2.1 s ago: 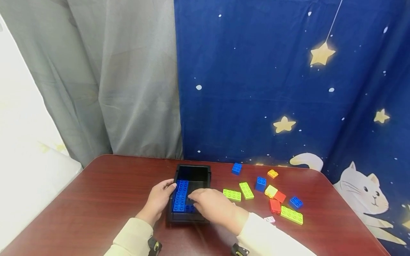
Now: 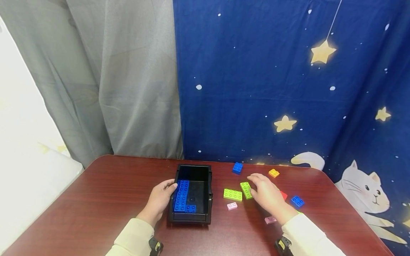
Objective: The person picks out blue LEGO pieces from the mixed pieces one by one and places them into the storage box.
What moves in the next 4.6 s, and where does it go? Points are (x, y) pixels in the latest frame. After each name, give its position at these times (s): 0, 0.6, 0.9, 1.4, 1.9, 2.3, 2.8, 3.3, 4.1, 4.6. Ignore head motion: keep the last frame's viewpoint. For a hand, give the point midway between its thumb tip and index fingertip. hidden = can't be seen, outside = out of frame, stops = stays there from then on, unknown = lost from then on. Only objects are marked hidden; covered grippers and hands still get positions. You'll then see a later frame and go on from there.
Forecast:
tall blue LEGO brick: (261, 183) (261, 182) (260, 182) (260, 182) (260, 182) (260, 182) (260, 183) (260, 183) (259, 179) (252, 177)
right hand: (246, 184) (256, 182) (256, 182) (256, 182) (257, 181) (258, 182) (257, 183) (257, 183) (256, 180) (248, 177)

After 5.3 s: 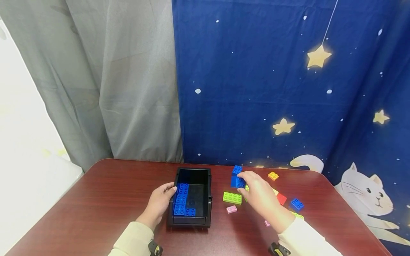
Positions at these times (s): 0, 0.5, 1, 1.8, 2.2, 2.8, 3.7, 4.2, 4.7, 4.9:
tall blue LEGO brick: (238, 182) (226, 186) (211, 190) (195, 195) (193, 197) (190, 200) stops
right hand: (235, 184) (223, 189) (207, 191) (188, 196) (187, 198) (184, 199) (183, 203) (184, 203) (183, 201) (182, 198)

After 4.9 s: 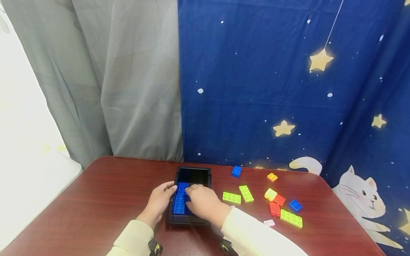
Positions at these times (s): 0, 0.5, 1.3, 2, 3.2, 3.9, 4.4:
right hand: (182, 197) (187, 189) (206, 177) (222, 172) (232, 172) stops

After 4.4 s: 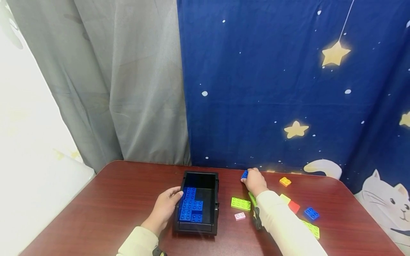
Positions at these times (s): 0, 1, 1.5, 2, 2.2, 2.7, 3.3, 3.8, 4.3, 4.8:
blue LEGO brick: (245, 175) (245, 176) (242, 175) (237, 174) (235, 172) (226, 170) (217, 173) (210, 176) (205, 180) (203, 182)
right hand: (242, 176) (242, 176) (237, 176) (231, 174) (229, 173) (221, 170) (212, 173) (205, 176) (200, 179) (198, 182)

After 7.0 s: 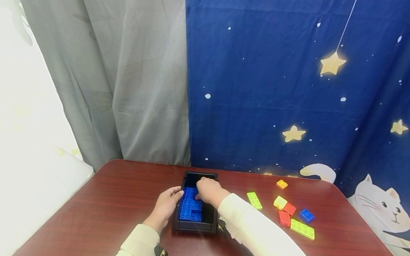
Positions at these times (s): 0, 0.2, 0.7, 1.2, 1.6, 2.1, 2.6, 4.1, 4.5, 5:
right hand: (193, 195) (193, 196) (193, 197) (193, 198) (193, 198) (191, 197) (191, 197) (200, 192) (211, 200) (230, 207)

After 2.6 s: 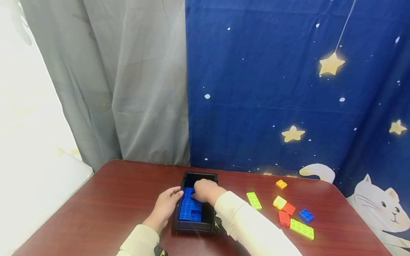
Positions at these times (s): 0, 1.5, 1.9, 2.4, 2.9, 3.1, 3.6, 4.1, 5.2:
right hand: (191, 197) (200, 192) (211, 200) (230, 207) (254, 204) (262, 205) (279, 207) (292, 208) (300, 213)

